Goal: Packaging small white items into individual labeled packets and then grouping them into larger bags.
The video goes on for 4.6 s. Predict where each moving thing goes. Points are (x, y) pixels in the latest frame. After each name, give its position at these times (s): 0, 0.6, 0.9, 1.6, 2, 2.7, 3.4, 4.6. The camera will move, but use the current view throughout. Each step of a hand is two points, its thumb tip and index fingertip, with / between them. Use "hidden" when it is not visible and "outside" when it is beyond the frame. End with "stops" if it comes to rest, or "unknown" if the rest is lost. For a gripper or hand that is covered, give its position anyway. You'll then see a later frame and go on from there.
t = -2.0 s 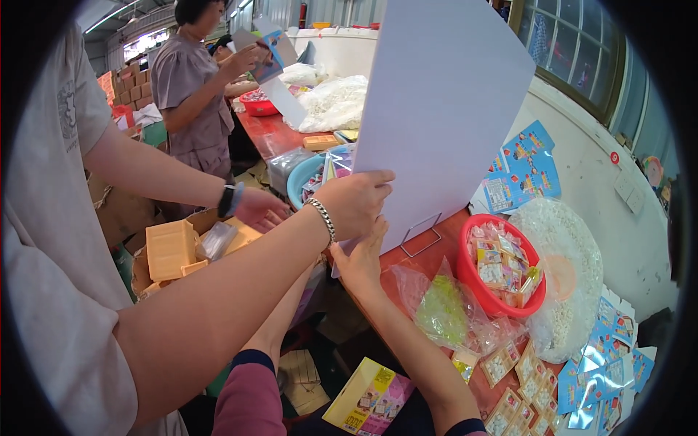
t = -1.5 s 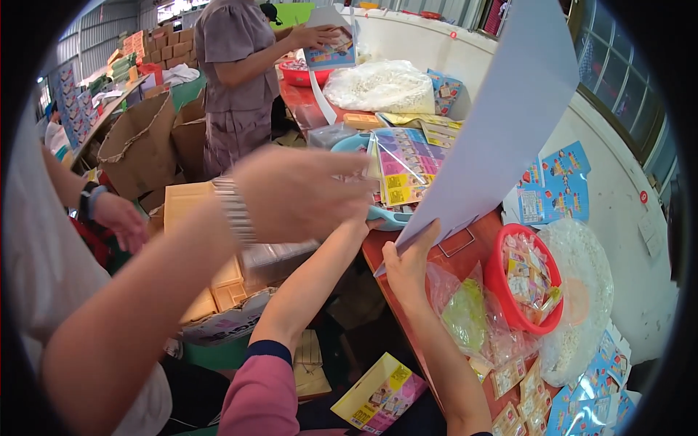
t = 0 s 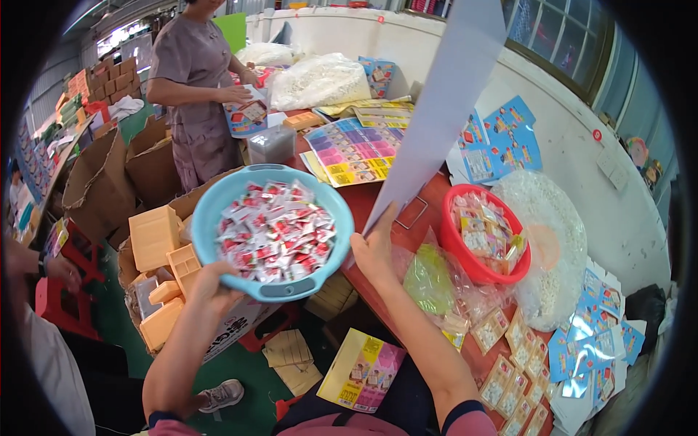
blue basin of strawberry sachets: (274, 231) (236, 260) (229, 269) (270, 281) (294, 266) (317, 241) (345, 239) (356, 246)
yellow and pink sticker sheet: (361, 371) (361, 371) (361, 371) (361, 371) (361, 371) (361, 371) (361, 371) (296, 409)
clear plastic bag of green pieces: (430, 280) (430, 280) (430, 280) (430, 280) (420, 290) (399, 327) (415, 310) (439, 311)
left hand: (233, 268)/(234, 250) (355, 103)/(356, 106) (162, 322)/(174, 301) (184, 320)/(199, 290) (208, 300)/(221, 280) (265, 290)/(269, 270) (313, 276)/(316, 267) (318, 290)/(307, 280)
right hand: (354, 233)/(391, 202) (329, 198)/(363, 172) (319, 179)/(360, 154) (407, 295)/(407, 284) (424, 343)/(421, 330) (378, 377)/(382, 360) (412, 357)/(424, 332) (338, 418)/(340, 400)

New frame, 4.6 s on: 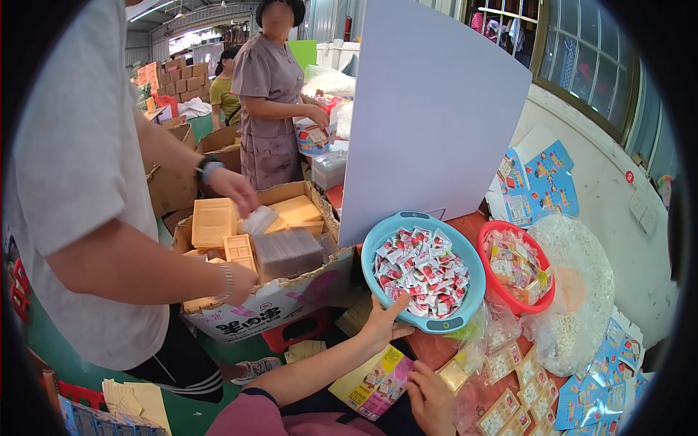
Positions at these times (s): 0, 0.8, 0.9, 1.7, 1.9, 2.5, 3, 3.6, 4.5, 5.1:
yellow and pink sticker sheet: (373, 381) (385, 372) (385, 372) (386, 371) (381, 376) (380, 372) (380, 374) (384, 379) (382, 382) (395, 380)
left hand: (407, 295)/(390, 290) (368, 378)/(356, 388) (369, 379)/(356, 388) (363, 376)/(350, 384) (360, 364)/(349, 373) (364, 352)/(354, 362) (391, 347)/(390, 328) (408, 350)/(408, 334) (397, 347)/(393, 351) (396, 347)/(393, 344)
right hand: (410, 382)/(413, 369) (369, 402)/(370, 396) (368, 403)/(370, 397) (367, 401)/(364, 391) (378, 399)/(379, 390) (383, 395)/(384, 388) (403, 393)/(406, 385) (412, 394)/(417, 385) (409, 363)/(410, 351) (470, 371)/(499, 352)

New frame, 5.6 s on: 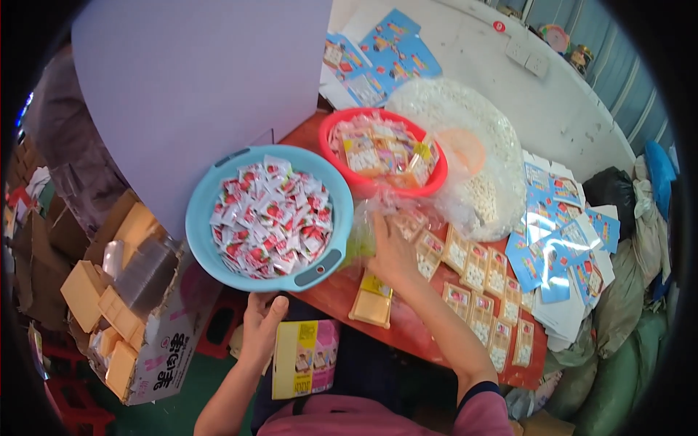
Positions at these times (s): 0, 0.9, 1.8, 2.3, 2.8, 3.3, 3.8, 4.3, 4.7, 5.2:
clear plastic bag of green pieces: (365, 232) (373, 224) (366, 233) (376, 206) (397, 200) (401, 115) (359, 123) (317, 81) (302, 128) (303, 125)
left hand: (279, 296)/(272, 283) (281, 309)/(291, 301) (341, 234)/(345, 198) (375, 178)/(377, 165) (402, 138)/(405, 139) (403, 54)/(405, 45) (337, 113)/(336, 106) (319, 53)/(319, 39) (293, 129)/(290, 113) (304, 143)/(282, 142)
right hand: (364, 256)/(381, 207) (393, 186)/(391, 168) (418, 217)/(427, 201) (392, 155)/(384, 152) (388, 225)/(423, 174) (418, 116)/(425, 121) (378, 127)/(381, 126) (342, 70)/(338, 72) (312, 111)/(314, 106) (330, 129)/(328, 116)

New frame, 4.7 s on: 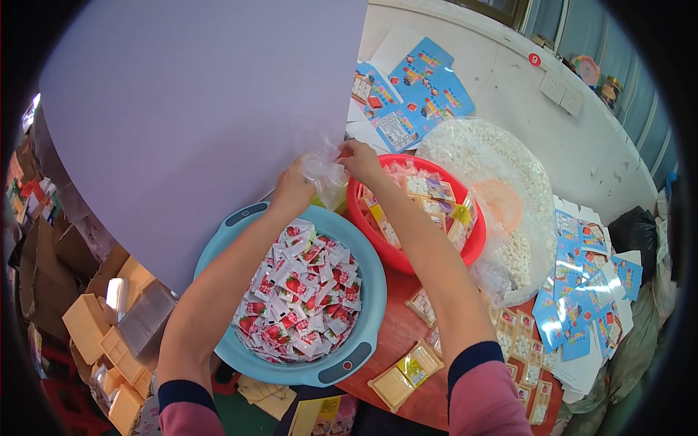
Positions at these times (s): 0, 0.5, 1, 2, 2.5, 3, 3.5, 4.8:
yellow and pink sticker sheet: (323, 417) (323, 417) (323, 417) (320, 427) (311, 432) (310, 435) (309, 432) (309, 420)
clear plastic bag of green pieces: (326, 177) (329, 180) (299, 176) (291, 172) stops
yellow label strip: hidden hidden hidden (318, 431) (312, 433) outside outside outside
left hand: (316, 180)/(313, 160) (329, 204)/(303, 197) (279, 179)/(268, 181) (304, 409)/(301, 389) (296, 401)/(300, 401) (297, 399)/(300, 403) (292, 391)/(295, 394) (276, 388)/(272, 376)
right hand: (338, 156)/(340, 149) (359, 185)/(357, 168) (320, 217)/(317, 212) (357, 435)/(355, 428) (320, 406)/(319, 400) (316, 410)/(307, 402) (330, 420)/(332, 419) outside

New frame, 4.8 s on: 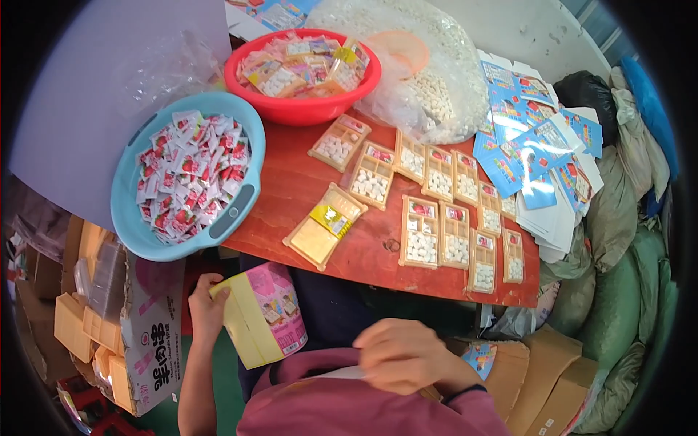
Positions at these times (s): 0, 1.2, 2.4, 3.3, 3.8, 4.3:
orange candy tray with yellow label: (325, 226) (318, 86) (250, 74) stops
orange tray of white candies: (339, 142) (339, 142) (319, 259) (319, 266) (319, 266) (318, 274)
yellow label strip: (347, 373) (405, 338) (381, 338) (326, 256) (326, 254) (324, 265)
left hand: (224, 291)/(217, 279) (309, 77)/(314, 75) (344, 271)/(327, 241) (289, 261)/(284, 247) (290, 258)/(280, 252) (291, 272)/(290, 269)
right hand: (361, 373)/(367, 373) (460, 319)/(466, 297) (434, 317)/(438, 292) (369, 247)/(381, 232) (355, 246)/(375, 231) (347, 258)/(363, 241)

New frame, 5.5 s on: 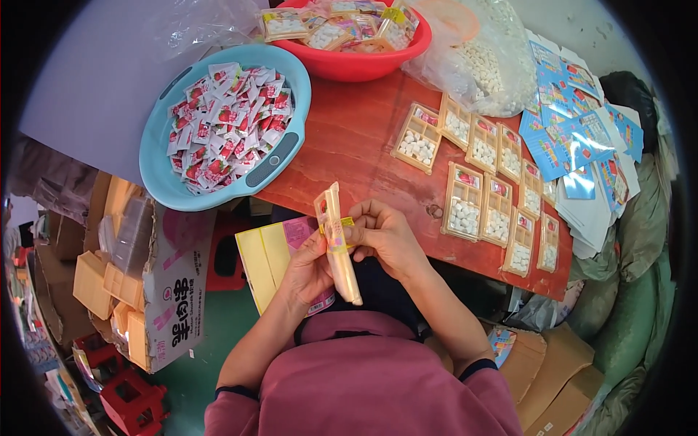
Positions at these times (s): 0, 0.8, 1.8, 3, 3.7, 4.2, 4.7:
yellow and pink sticker sheet: (278, 262) (278, 262) (282, 270) (273, 284) (272, 285) (276, 290) (278, 286)
orange tray of white candies: (338, 244) (303, 227) hidden hidden hidden hidden hidden
yellow label strip: (337, 232) (302, 218) hidden hidden hidden hidden hidden
left hand: (317, 236)/(340, 221) (299, 215)/(326, 211) (279, 234)/(269, 222) (269, 232)/(273, 238) (280, 238)/(282, 235) (291, 243)/(293, 238) (289, 241)/(290, 238)
right hand: (344, 225)/(350, 213) (348, 214)/(353, 206) (333, 180)/(329, 172) (291, 239)/(279, 229) (292, 233)/(293, 230) (306, 235)/(307, 237) (306, 235)/(305, 237)

